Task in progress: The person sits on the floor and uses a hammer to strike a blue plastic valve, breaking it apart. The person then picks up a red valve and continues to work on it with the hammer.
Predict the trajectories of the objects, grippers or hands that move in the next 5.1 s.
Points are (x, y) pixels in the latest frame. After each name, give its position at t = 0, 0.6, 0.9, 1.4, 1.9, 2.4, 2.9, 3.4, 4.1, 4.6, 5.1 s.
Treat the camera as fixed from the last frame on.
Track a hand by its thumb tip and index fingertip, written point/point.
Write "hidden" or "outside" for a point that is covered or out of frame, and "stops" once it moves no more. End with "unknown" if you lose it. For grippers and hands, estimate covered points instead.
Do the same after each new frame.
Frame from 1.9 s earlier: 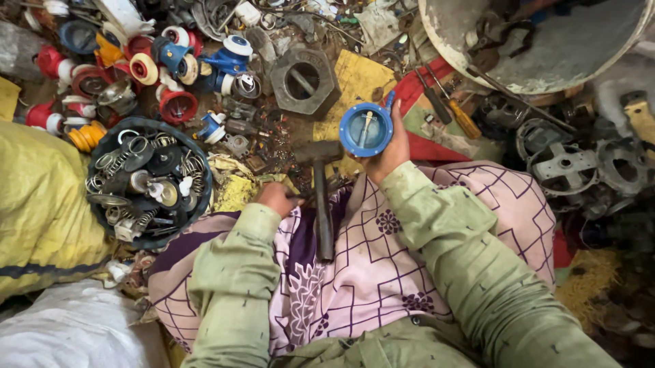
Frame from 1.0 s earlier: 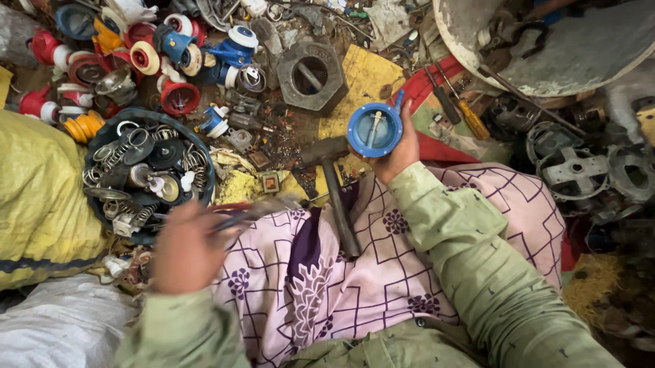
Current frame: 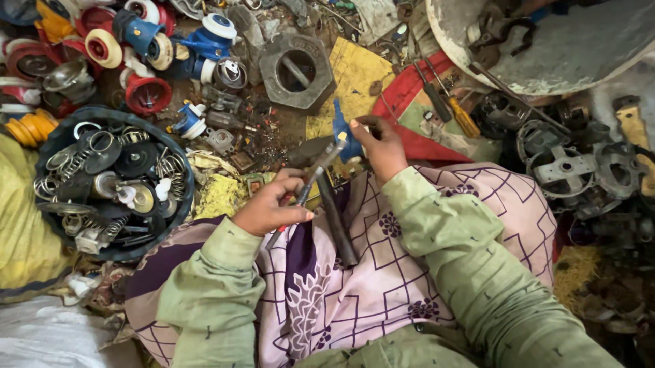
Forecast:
blue plastic valve: (348, 138) (347, 137) (345, 120) (271, 88) (262, 94) (247, 110) (221, 98) (236, 105) (231, 106) (262, 120) (252, 140)
steel hammer: (326, 191) (326, 191) (326, 191) (318, 186) (308, 195) (296, 171) (272, 138) (362, 169) (302, 159) (334, 219) (372, 214)
red-handled pliers: (310, 184) (316, 177) (312, 166) (267, 137) (261, 142) (250, 158) (233, 143) (245, 151) (236, 148) (243, 168) (241, 184)
left hand: (308, 217)/(302, 201) (325, 212)/(303, 192) (318, 195)/(299, 175) (277, 168)/(262, 164) (257, 168)/(252, 161) (249, 184)/(242, 172) (247, 174)/(236, 164) (250, 178)/(244, 168) (243, 172)/(238, 165) (241, 196)/(221, 164) (247, 213)/(224, 177)
right hand: (354, 123)/(354, 121) (358, 126)/(361, 119) (367, 117)/(367, 111) (323, 184)/(331, 187) (309, 200)/(309, 196) (315, 193)/(334, 176) (295, 154)/(321, 152) (378, 164)/(357, 174) (313, 142)/(325, 168) (325, 197)/(330, 214) (348, 181)/(355, 203)

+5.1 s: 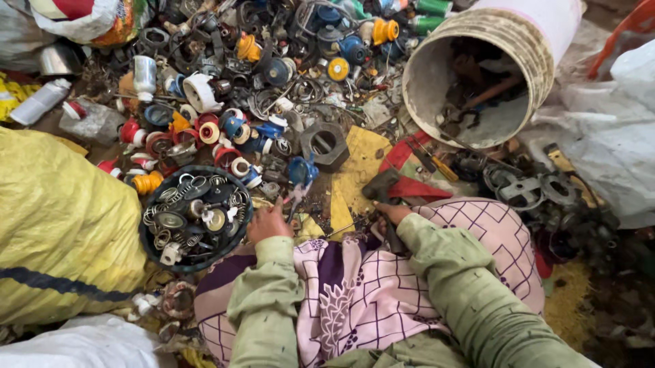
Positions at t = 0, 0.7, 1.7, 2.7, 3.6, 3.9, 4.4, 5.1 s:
blue plastic valve: (301, 171) (299, 160) (304, 165) hidden (299, 163) (297, 161) (296, 169) (302, 137)
steel hammer: (386, 204) (386, 202) (387, 199) (323, 164) (381, 163) (357, 152) (319, 162) (395, 176)
red-handled pliers: (291, 202) (297, 199) (323, 192) hidden (322, 191) stops
left hand: (293, 226)/(280, 197) (309, 196)/(310, 198) (327, 185)/(333, 189) (331, 191)/(334, 191) (330, 199)/(332, 193) (331, 201)/(337, 205) (327, 190)/(331, 194) (333, 200)/(332, 198)
right hand: (367, 197)/(374, 212) (370, 194)/(376, 208) (366, 190)/(373, 203) (313, 169)/(320, 157) (369, 180)/(374, 188) (339, 170)/(345, 174) (308, 173)/(333, 176) (369, 186)/(386, 188)

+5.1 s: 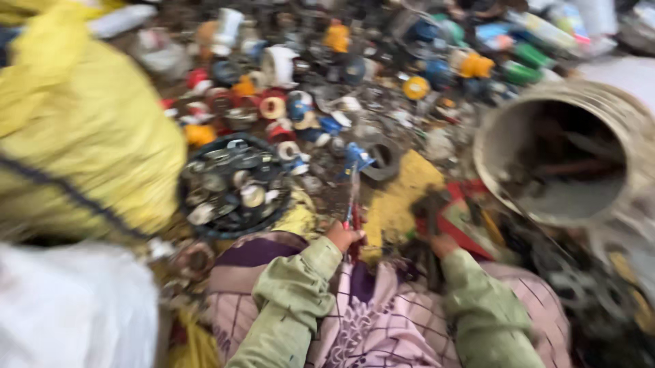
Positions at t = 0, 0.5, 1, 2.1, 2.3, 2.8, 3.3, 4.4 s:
red-handled pliers: (353, 208) (35, 62) (200, 257) (330, 331) (330, 320) stops
metal coil spring: hidden (359, 217) (359, 217) (359, 217) (359, 217) hidden hidden (380, 221)
left hand: (366, 230)/(365, 226) (79, 82)/(81, 75) (192, 290)/(211, 265) outside/(333, 336) (354, 307)/(335, 287) (358, 213)/(360, 204) (353, 223)/(354, 208) (377, 223)/(380, 205)
right hand: (405, 228)/(419, 234) (404, 225)/(413, 231) (414, 216)/(421, 201) (460, 210)/(465, 204) (460, 187)/(458, 186) (487, 181)/(452, 181) outside/(630, 358) (469, 185)/(464, 186)

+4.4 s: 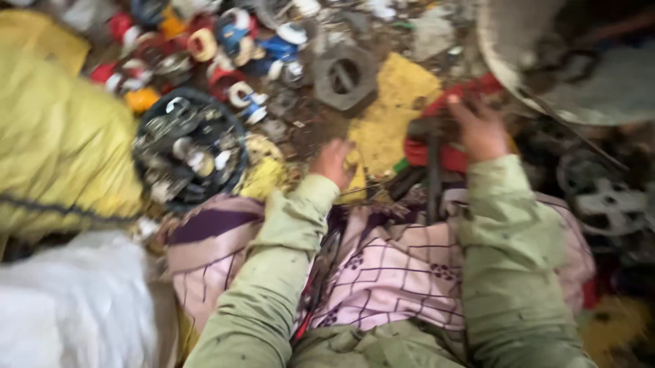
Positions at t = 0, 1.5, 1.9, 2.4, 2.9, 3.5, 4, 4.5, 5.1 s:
metal coil spring: (348, 164) (183, 113) (178, 113) (178, 113) (178, 113) (178, 113) (178, 113) (178, 113) hidden
white plastic ring: hidden hidden hidden hidden hidden (315, 20) (327, 37) (253, 68) (206, 75)
left hand: (350, 164)/(349, 142) (244, 113)/(239, 99) (334, 85)/(327, 72) (326, 73)/(316, 55) (313, 62)/(304, 63) (327, 22)/(318, 19) (343, 39)/(322, 30) (264, 75)/(254, 72) (202, 78)/(198, 74)
right hand: (455, 98)/(451, 98) (429, 111)/(428, 115) (416, 116)/(416, 122) (409, 118)/(409, 125) (407, 117)/(409, 124) (400, 116)/(407, 117) (398, 115)/(401, 118) (407, 115)/(409, 119) (410, 116)/(408, 120)

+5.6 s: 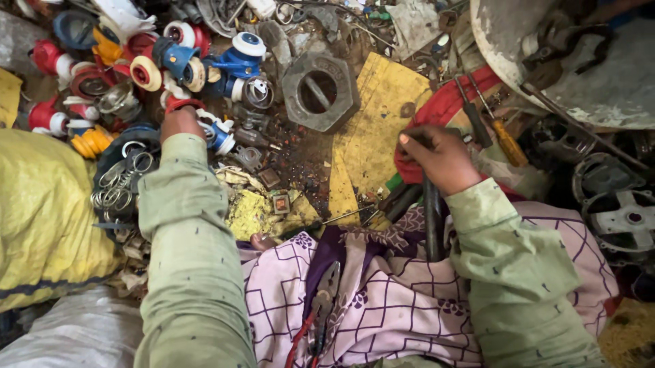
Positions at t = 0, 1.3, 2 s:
left hand: (197, 117)/(197, 104) (204, 123)/(199, 121) (209, 125)/(194, 108)

